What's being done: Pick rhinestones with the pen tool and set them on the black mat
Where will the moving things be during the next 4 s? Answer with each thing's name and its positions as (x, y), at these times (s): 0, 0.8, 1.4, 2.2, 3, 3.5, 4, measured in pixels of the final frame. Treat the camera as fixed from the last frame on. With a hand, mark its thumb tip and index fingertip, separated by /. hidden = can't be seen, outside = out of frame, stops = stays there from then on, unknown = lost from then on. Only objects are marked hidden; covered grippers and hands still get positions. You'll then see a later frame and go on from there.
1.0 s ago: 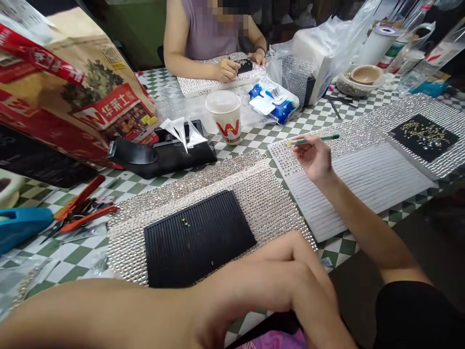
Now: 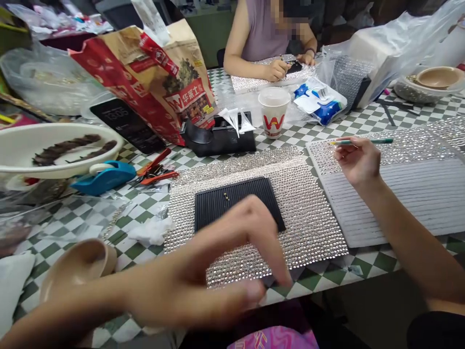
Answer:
green rhinestone picker pen: (362, 142) (343, 145) (345, 146) (351, 143) (349, 143) (352, 142) (360, 138)
small clear plastic bag: hidden (159, 211) (141, 146) (284, 125) (291, 127) (292, 122) (302, 117)
right hand: (357, 132)/(343, 138) (349, 144)/(343, 143) (347, 145)/(341, 143) (343, 142)/(334, 141) (342, 142)/(331, 142) (347, 140)/(337, 140) (364, 135)/(358, 137)

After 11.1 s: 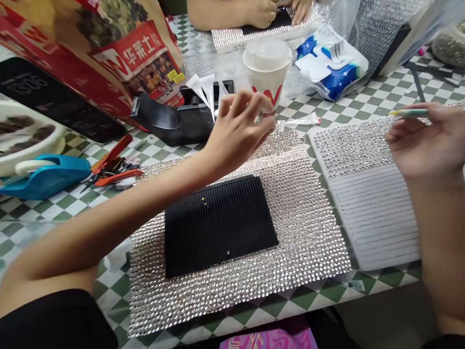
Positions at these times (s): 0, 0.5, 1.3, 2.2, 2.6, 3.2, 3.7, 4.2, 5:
green rhinestone picker pen: (421, 112) (328, 122) (305, 142) (320, 148) (323, 142) (255, 227) (255, 241) (254, 245) (321, 135)
crumpled white tissue: (118, 254) (118, 254) (118, 254) (118, 254) (112, 251) (91, 304) (130, 281) (165, 266) (133, 274)
left hand: (273, 128)/(268, 127) (278, 288)/(304, 274) (260, 276)/(296, 278) (101, 273)/(142, 224) (102, 258)/(114, 237) (93, 293)/(57, 298) (75, 301)/(100, 284) (136, 268)/(132, 255) (122, 277)/(115, 255)
right hand: (424, 112)/(411, 108) (300, 131)/(294, 132) (286, 152)/(280, 147) (297, 152)/(296, 149) (297, 146)/(298, 143) (232, 245)/(223, 248) (231, 257)/(225, 261) (230, 259)/(224, 264) (293, 141)/(290, 144)

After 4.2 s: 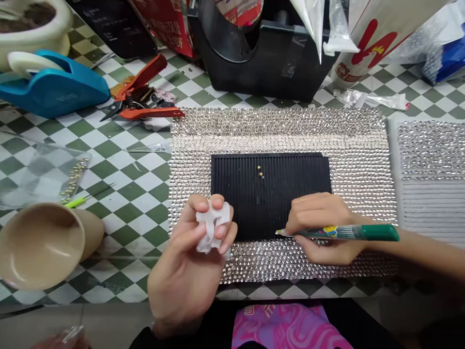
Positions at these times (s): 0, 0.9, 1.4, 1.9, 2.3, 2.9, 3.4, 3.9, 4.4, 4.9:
green rhinestone picker pen: (339, 233) (464, 123) (449, 123) (441, 140) (315, 168) (316, 173) (321, 171) (320, 172) (339, 165) outside
crumpled white tissue: (214, 227) (197, 221) (196, 226) (196, 232) (196, 237) (194, 235) (194, 234) (195, 234) (195, 234) (211, 229)
gold-backed rhinestone: (260, 174) (260, 174) (260, 174) (260, 174) (260, 174) (259, 176) (263, 176) (262, 176) (270, 170) (379, 128)
left hand: (208, 229)/(203, 214) (200, 238)/(181, 209) unknown
right hand: (298, 238)/(292, 243) (397, 121)/(393, 124) (387, 126)/(383, 128) (368, 140)/(362, 133) (279, 175)/(270, 172) (277, 180)/(266, 177) (282, 177)/(272, 177) (281, 178)/(269, 178) (293, 171)/(283, 171) (412, 127)/(403, 123)

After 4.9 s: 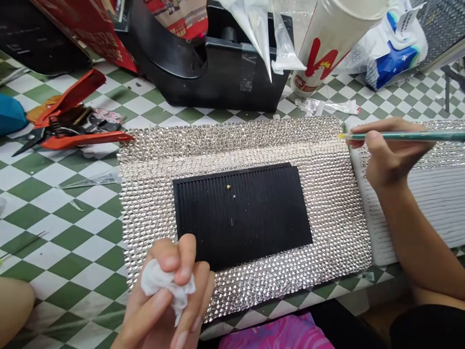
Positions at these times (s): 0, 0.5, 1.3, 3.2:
green rhinestone picker pen: (403, 136) (393, 138) (281, 176) (424, 129)
crumpled white tissue: (167, 286) (170, 283) (151, 307) hidden
gold-backed rhinestone: (338, 136) (328, 142) hidden hidden
left hand: (166, 288)/(165, 279) (170, 281)/(167, 277) (152, 313)/(156, 306) unknown
right hand: (363, 134)/(356, 131) (350, 137)/(343, 137) (241, 191)/(232, 189) (377, 131)/(367, 131)

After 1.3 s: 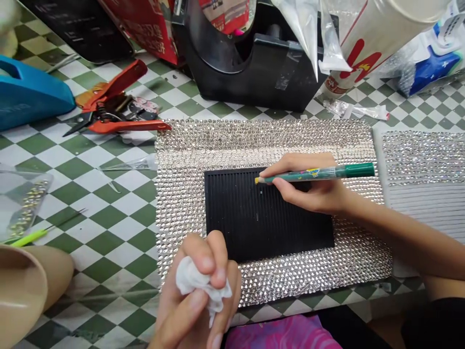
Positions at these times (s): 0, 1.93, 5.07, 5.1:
green rhinestone picker pen: (316, 174) (464, 139) (430, 143) (430, 143)
right hand: (273, 186)/(263, 183) (409, 138)/(398, 137) (396, 136)/(390, 131) (395, 137)/(388, 133)

